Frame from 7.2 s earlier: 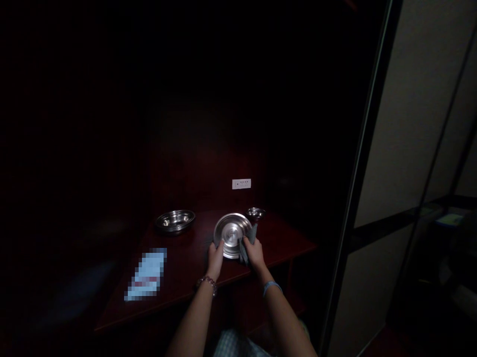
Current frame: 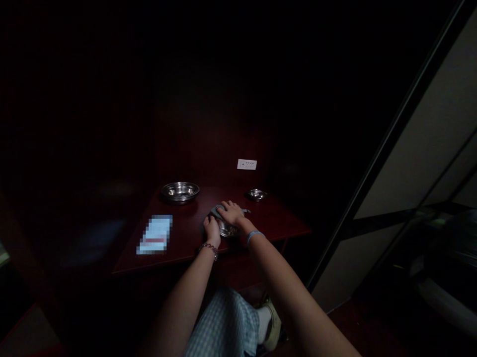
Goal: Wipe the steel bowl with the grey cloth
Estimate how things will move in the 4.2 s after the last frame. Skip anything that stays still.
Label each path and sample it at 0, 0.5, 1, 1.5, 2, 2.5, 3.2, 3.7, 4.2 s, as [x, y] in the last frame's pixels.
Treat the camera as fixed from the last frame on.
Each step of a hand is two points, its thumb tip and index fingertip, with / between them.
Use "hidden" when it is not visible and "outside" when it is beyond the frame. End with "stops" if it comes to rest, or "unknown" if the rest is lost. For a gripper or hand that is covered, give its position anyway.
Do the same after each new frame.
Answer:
grey cloth: [223, 211] [232, 211] [240, 219] [230, 210] [233, 212] [238, 219] [232, 212] [226, 210] [227, 210]
right hand: [216, 208]/[215, 206] [234, 208]/[233, 204] [227, 220]/[228, 207] [228, 205]/[225, 205] [234, 207]/[232, 204] [230, 219]/[235, 208] [217, 214]/[217, 210] [218, 209]/[219, 209] [223, 206]/[222, 206]

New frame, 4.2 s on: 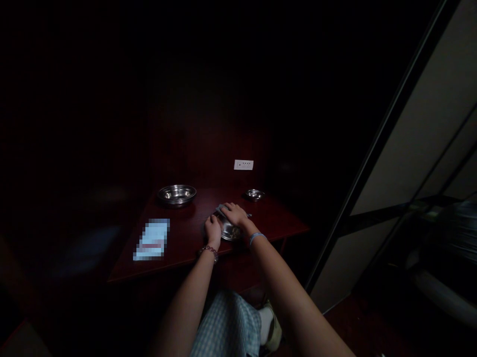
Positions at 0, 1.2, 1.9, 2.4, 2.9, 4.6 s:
grey cloth: [224, 211] [232, 212] [242, 219] [240, 222] [233, 215] [233, 212]
right hand: [220, 207]/[220, 207] [230, 209]/[229, 205] [237, 216]/[233, 207] [224, 225]/[225, 211] [218, 220]/[214, 213] [231, 206]/[229, 207]

